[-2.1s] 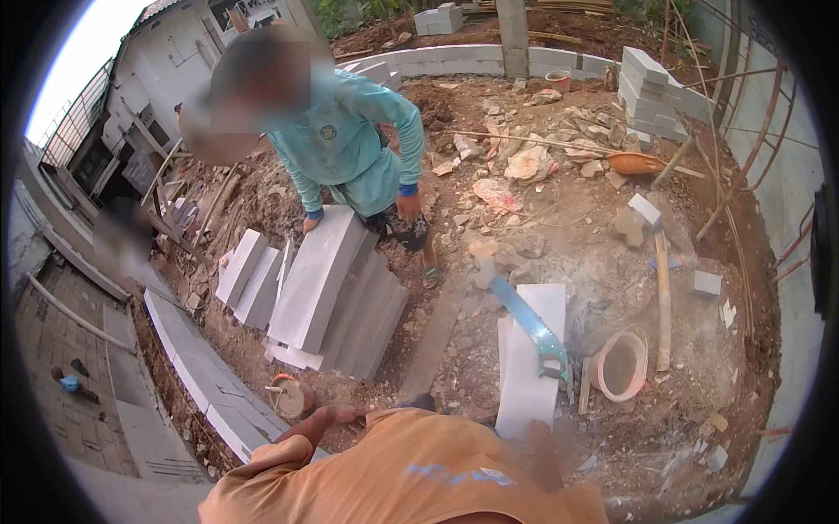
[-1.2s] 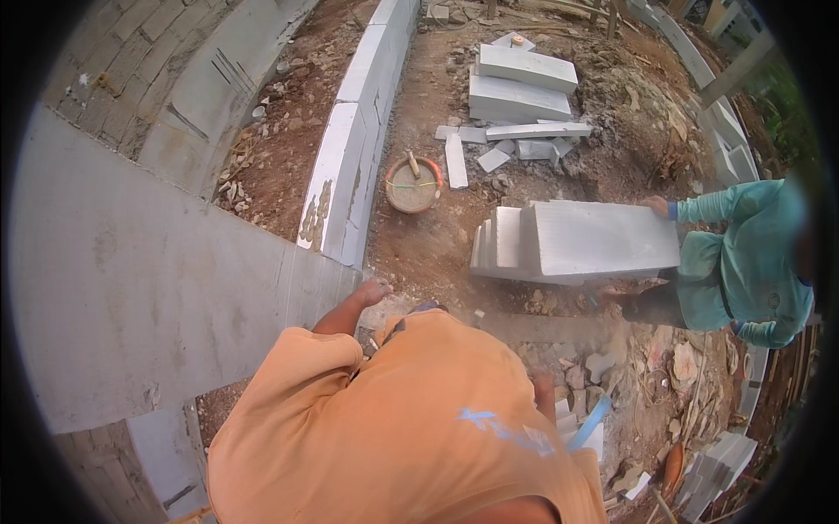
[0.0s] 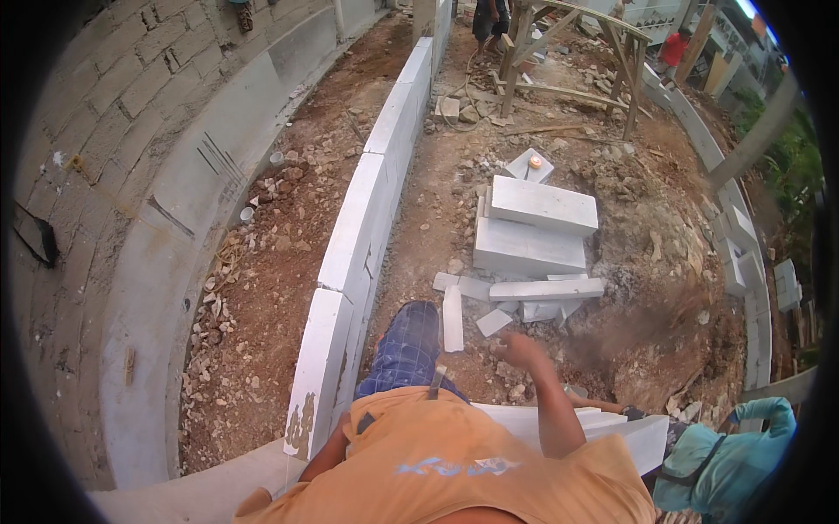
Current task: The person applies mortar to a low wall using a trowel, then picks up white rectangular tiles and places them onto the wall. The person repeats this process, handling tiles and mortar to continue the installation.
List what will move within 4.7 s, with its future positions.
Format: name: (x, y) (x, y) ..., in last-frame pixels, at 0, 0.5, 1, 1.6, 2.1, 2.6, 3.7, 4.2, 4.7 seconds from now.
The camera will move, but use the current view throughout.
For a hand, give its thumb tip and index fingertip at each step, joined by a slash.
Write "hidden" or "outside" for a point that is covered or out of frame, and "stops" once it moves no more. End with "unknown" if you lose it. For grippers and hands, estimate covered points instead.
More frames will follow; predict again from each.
trowel with wooden handle: (411, 337) (411, 337) (411, 337) (411, 337) (411, 337) (408, 341) (397, 327) (392, 326) (309, 364)
left hand: (367, 410)/(369, 412) (391, 371)/(391, 375) (382, 300)/(385, 305) (460, 293)/(463, 302) (440, 253)/(446, 279) (439, 274)/(445, 292) (477, 275)/(485, 281) (482, 244)/(487, 249) (505, 256)/(509, 260)
right hand: (492, 348)/(501, 336) (495, 351)/(498, 348) (494, 218)/(493, 222) (413, 183)/(409, 189) (401, 263)/(398, 267) (412, 329)/(404, 332) (401, 311)/(394, 315) (386, 302)/(390, 304) (330, 339)/(325, 342)

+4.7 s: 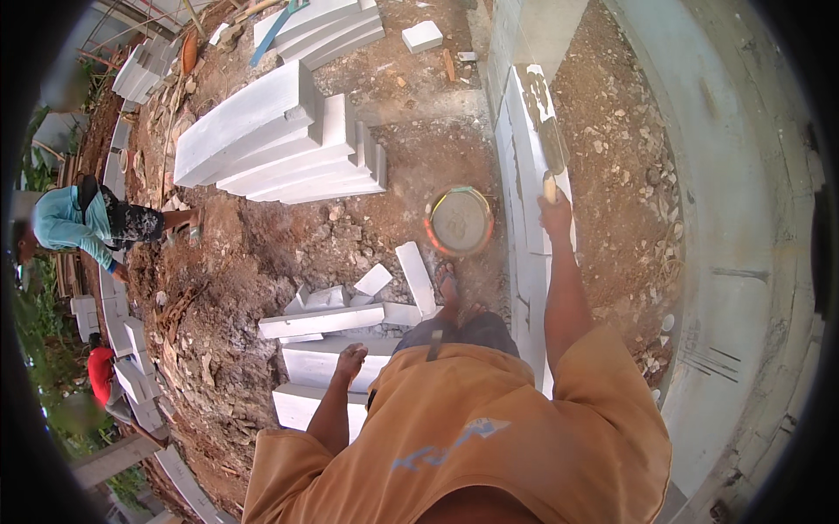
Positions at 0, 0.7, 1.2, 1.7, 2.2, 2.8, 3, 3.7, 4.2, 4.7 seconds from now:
trowel with wooden handle: (552, 156) (568, 218) (551, 141) (561, 179) (560, 216) (498, 212) (466, 232) (518, 247) (560, 294) (573, 248)
left hand: (367, 350)/(363, 346) (339, 291)/(337, 288) (328, 310)/(326, 306) (343, 318)/(341, 315) (369, 325)/(366, 323) (379, 364)/(377, 363) (383, 412)/(386, 410) (372, 348)/(373, 350) (358, 336)/(360, 334) (348, 353)/(349, 352)
right hand: (541, 196)/(545, 192) (548, 256)/(558, 249) (535, 173)/(549, 170) (535, 219)/(552, 214) (537, 256)/(554, 251) (495, 254)/(507, 246) (467, 252)/(475, 250) (515, 298)/(517, 292) (543, 340)/(561, 328) (555, 291)/(575, 284)

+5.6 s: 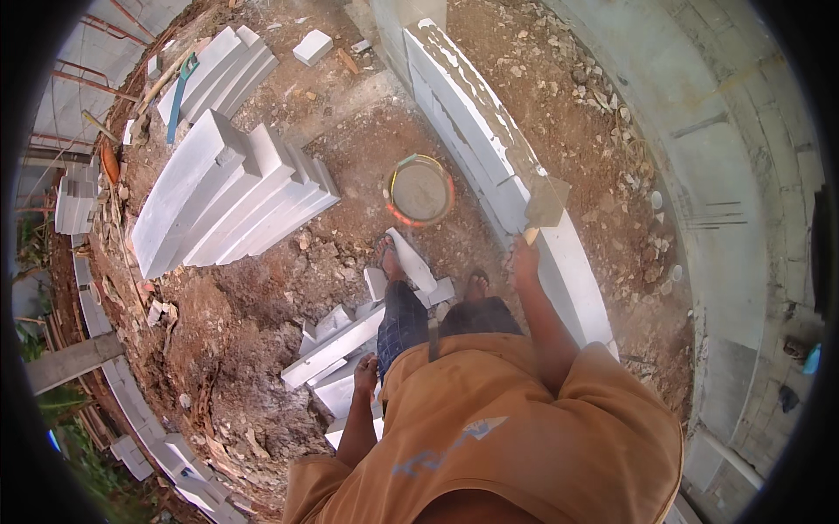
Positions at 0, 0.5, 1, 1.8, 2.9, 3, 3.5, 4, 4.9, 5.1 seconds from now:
trowel with wooden handle: (544, 208) (518, 145) (464, 195) (462, 201) (562, 239) (547, 232) (565, 276) (584, 301) (462, 226) (434, 202)
left hand: (375, 359)/(375, 356) (352, 320)/(351, 318) (411, 305)/(390, 287) (392, 294)/(378, 280) (371, 299)/(356, 282) (376, 302)/(360, 283) (350, 328)/(342, 313) (388, 282)/(379, 261) (349, 369)/(345, 359) (341, 394)/(338, 388)
right hand: (516, 237)/(515, 238) (513, 194)/(528, 185) (479, 237)/(485, 221) (485, 246)/(491, 239) (561, 285)/(569, 273) (552, 266)/(561, 254) (561, 323)/(571, 307) (578, 340)/(584, 333) (474, 257)/(482, 244) (441, 225)/(448, 218)

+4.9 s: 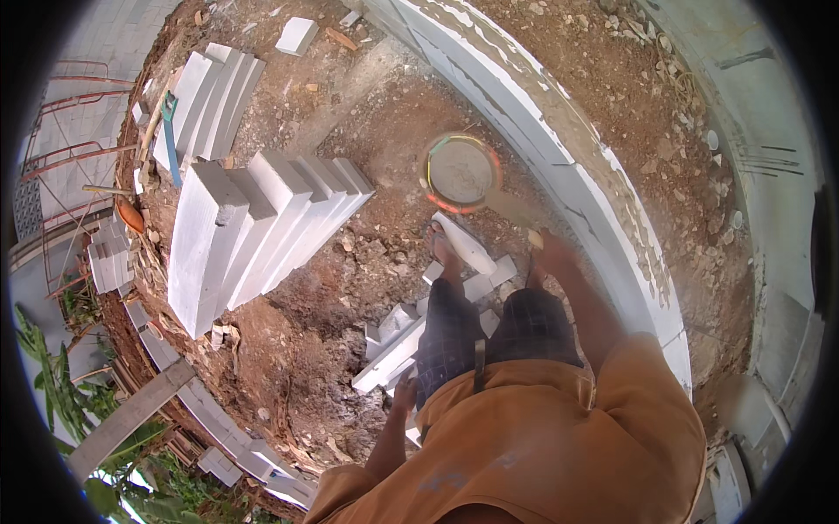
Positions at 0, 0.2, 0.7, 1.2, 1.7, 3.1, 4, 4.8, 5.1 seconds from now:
trowel with wooden handle: (518, 214) (480, 179) (504, 196) (663, 298) (667, 339) (527, 225) (550, 241) (676, 362) (676, 362)
left hand: (417, 381)/(412, 369) (413, 405)/(409, 397) (368, 352)/(369, 347) (413, 339)/(411, 331) (426, 341)/(421, 326) (477, 327)/(447, 299) (437, 310)/(421, 296) (434, 358)/(424, 340) (437, 353)/(429, 331)
right hand: (537, 250)/(543, 232) (493, 206)/(499, 195) (523, 241)/(531, 229) (642, 356)/(655, 340) (652, 379)/(663, 369) (545, 266)/(554, 250) (568, 306)/(569, 286) (662, 398)/(670, 391) (663, 394)/(666, 390)

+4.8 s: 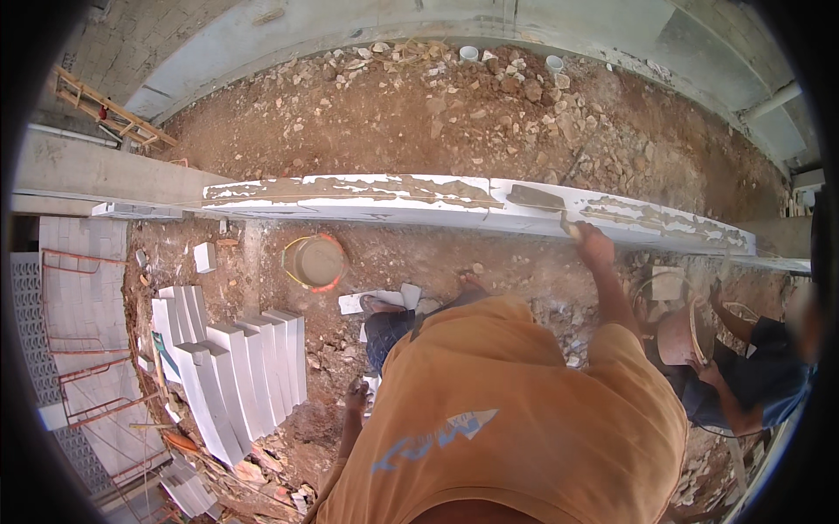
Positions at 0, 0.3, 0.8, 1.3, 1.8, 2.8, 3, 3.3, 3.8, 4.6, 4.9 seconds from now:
trowel with wooden handle: (544, 203) (561, 201) (522, 200) (536, 199) (389, 241) (269, 277) (280, 260) (435, 215) (605, 210) (577, 205) (570, 200)
left hand: (366, 382)/(358, 377) (340, 370)/(332, 361) (366, 370)/(357, 361) (375, 387)/(368, 384) (386, 373)/(388, 375) (377, 339)/(369, 340) (372, 342)/(363, 342) (367, 360)/(362, 358) (348, 337)/(340, 329) (359, 361)/(349, 353) (370, 370)/(359, 359)
right hand: (579, 238)/(579, 225) (587, 235)/(586, 229) (539, 214)/(534, 205) (573, 236)/(572, 228) (474, 253)/(475, 239) (335, 262)/(338, 254) (358, 265)/(362, 257) (499, 258)/(500, 244) (622, 251)/(625, 237) (594, 248)/(595, 237) (588, 248)/(587, 235)

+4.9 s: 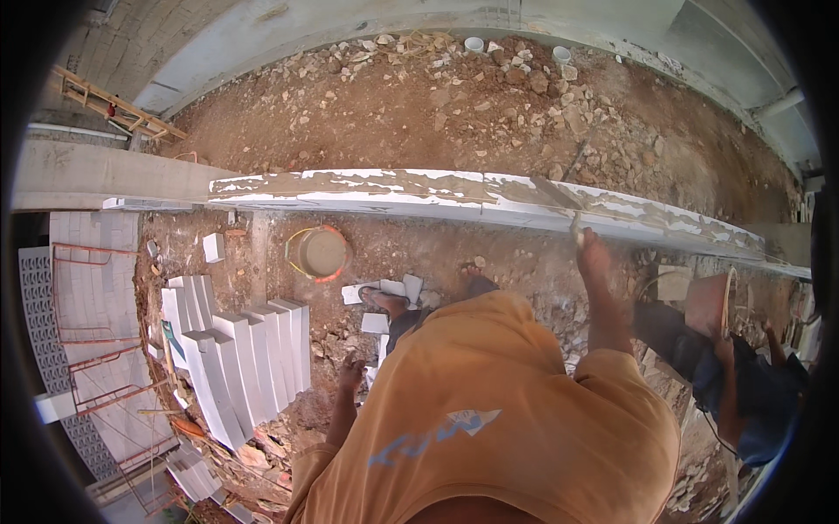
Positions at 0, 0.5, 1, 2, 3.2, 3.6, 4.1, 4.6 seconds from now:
trowel with wooden handle: (561, 199) (552, 201) (415, 217) hidden hidden (319, 260) stops
left hand: (363, 361)/(354, 350) (381, 359)/(368, 351) (410, 383)/(403, 384) (252, 365)/(260, 374) (213, 384)/(225, 398) (212, 383)/(219, 399) (205, 309)/(210, 310) (205, 243)/(217, 238)
right hand: (584, 248)/(584, 235) (550, 223)/(548, 211) (427, 240)/(418, 218) (291, 259)/(297, 249) (188, 271)/(188, 274) (174, 289)/(177, 290) (175, 316)/(178, 317) (186, 355)/(191, 364)

